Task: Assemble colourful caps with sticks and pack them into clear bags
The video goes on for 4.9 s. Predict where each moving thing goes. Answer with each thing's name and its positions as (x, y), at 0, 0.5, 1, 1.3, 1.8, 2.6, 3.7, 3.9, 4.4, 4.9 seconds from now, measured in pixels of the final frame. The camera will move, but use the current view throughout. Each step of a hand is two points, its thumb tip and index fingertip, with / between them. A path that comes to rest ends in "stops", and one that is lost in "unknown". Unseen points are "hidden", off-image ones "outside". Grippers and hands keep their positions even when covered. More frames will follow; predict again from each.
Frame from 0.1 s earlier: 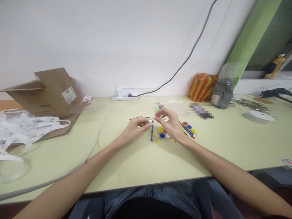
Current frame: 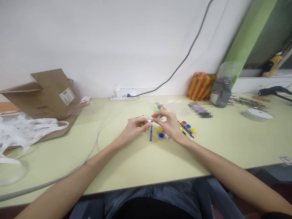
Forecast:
white round cap: (150, 120) (148, 119) (147, 122) (145, 118) (145, 129) (144, 130) hidden hidden hidden hidden
white plastic stick: (146, 122) (145, 120) (140, 120) (138, 117) (143, 133) (142, 131) hidden hidden hidden hidden
yellow round cap: (160, 130) (160, 130) (160, 130) (160, 130) (160, 130) (160, 130) (160, 129) (159, 128) (153, 125) (146, 122)
left hand: (152, 125)/(153, 126) (152, 122)/(151, 128) (149, 119)/(153, 122) (146, 115)/(147, 118) (150, 123)/(144, 126) (146, 135)/(145, 133) (140, 128)/(147, 126) (139, 127)/(150, 120) (151, 130)/(153, 121) (147, 125)/(147, 121)
right hand: (152, 118)/(152, 118) (152, 119)/(151, 119) (149, 122)/(148, 122) (154, 116)/(156, 117) (156, 116)/(157, 118) (156, 121)/(155, 122) (160, 130)/(156, 131) (161, 129)/(155, 132) (153, 122)/(151, 125) (151, 131)/(151, 132)

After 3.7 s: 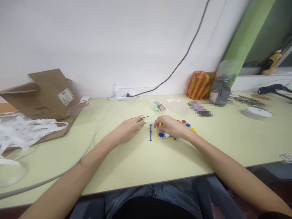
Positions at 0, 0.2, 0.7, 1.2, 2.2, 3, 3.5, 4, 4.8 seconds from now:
yellow round cap: (160, 128) (159, 128) (152, 125) (146, 121) (147, 121) (149, 119) (149, 120) (149, 119) (146, 119)
yellow plastic stick: (154, 137) (154, 137) (154, 137) (154, 137) (153, 136) (150, 116) (145, 119) (146, 118) (141, 120)
left hand: (140, 128)/(147, 126) (139, 127)/(149, 120) (151, 129)/(153, 121) (146, 124)/(146, 121) (149, 123)/(149, 119) (151, 123)/(152, 119) (151, 123)/(153, 122) (151, 122)/(153, 122) (150, 122)/(150, 120)
right hand: (160, 129)/(155, 130) (161, 128)/(154, 131) (152, 121)/(150, 124) (150, 130)/(151, 131) (152, 134)/(152, 136) (152, 116)/(155, 115) (152, 119)/(151, 120) stops

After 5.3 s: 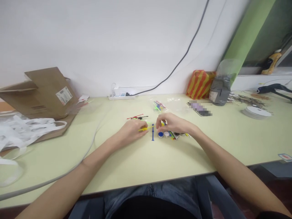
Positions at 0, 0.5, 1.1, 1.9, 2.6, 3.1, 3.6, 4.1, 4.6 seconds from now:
blue round cap: (161, 134) (159, 133) (148, 121) (146, 119) (150, 121) (148, 120) (147, 120) (144, 120) (146, 130)
blue plastic stick: (153, 133) (153, 133) (153, 133) (145, 120) (145, 121) (143, 118) (142, 117) (138, 119) (146, 130)
left hand: (148, 130)/(147, 130) (145, 129)/(146, 125) (149, 122)/(147, 119) (148, 122)/(146, 118) (151, 123)/(152, 125) (149, 121)/(150, 119) (147, 120)/(149, 120) (148, 119)/(147, 119) (148, 131)/(148, 132)
right hand: (156, 131)/(157, 129) (157, 136)/(156, 136) (150, 123)/(150, 123) (151, 121)/(152, 122) (151, 118)/(151, 120) (150, 119)/(150, 121) (150, 119)/(148, 122) (150, 119)/(149, 120) (153, 125)/(152, 125)

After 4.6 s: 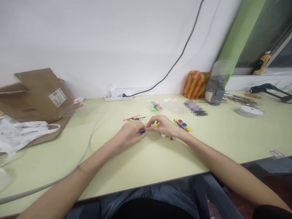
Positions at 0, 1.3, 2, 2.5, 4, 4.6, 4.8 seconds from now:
blue round cap: (142, 131) (140, 132) (140, 132) (140, 132) (140, 133) (123, 100) (128, 122)
blue plastic stick: (142, 131) (139, 132) (139, 132) (139, 132) (138, 134) (125, 103) (129, 124)
clear plastic bag: hidden (133, 109) (143, 109) (135, 117) (122, 106) (127, 113) (127, 116)
left hand: (145, 133)/(145, 133) (132, 111)/(137, 112) (135, 117)/(138, 118) (126, 117)/(137, 106) (131, 117)/(122, 100) (134, 127)/(135, 103) (135, 126)/(137, 106)
right hand: (149, 126)/(149, 127) (139, 121)/(134, 119) (145, 119)/(142, 106) (146, 124)/(141, 125) (144, 134)/(148, 135) (125, 87)/(125, 95) (115, 104)/(120, 107)

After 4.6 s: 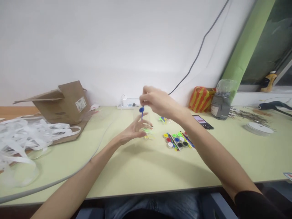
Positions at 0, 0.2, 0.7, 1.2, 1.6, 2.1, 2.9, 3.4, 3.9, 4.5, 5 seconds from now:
blue round cap: (141, 110) (142, 129) (148, 122) (137, 116) (144, 124) (149, 129) (140, 118) (149, 129) (152, 132) (152, 133) (147, 121)
blue plastic stick: (142, 113) (143, 130) (148, 122) (138, 116) (144, 125) (149, 130) (140, 119) (149, 131) (151, 134) (152, 134) (147, 123)
clear plastic bag: (141, 121) (141, 124) (143, 118) (132, 112) (140, 121) (145, 126) (134, 114) (143, 126) (145, 130) (146, 130) (141, 117)
red stick with cap: hidden hidden hidden (147, 126) (147, 115) (147, 107) (136, 118) (146, 131) (147, 132) (148, 132) (143, 122)
black stick with cap: (150, 127) (150, 127) (150, 127) (150, 127) (150, 127) (150, 127) (150, 128) (157, 101) (146, 113) (148, 121) (142, 120)
left hand: (147, 133)/(148, 113) (147, 133)/(149, 115) (147, 131)/(149, 113) (138, 125)/(138, 109) (142, 124)/(147, 113) (147, 131)/(155, 119) (141, 120)/(141, 109) (147, 129)/(154, 119) (149, 135)/(157, 122) (150, 136)/(158, 122) (145, 126)/(146, 112)
right hand: (143, 100)/(143, 106) (135, 113)/(137, 116) (147, 93)/(149, 95) (148, 127)/(149, 126) (151, 113)/(151, 115) (150, 97)/(149, 100) (151, 127)/(155, 126) (160, 101)/(161, 104) (151, 106)/(150, 109) (149, 115)/(147, 118) (155, 98)/(152, 99)

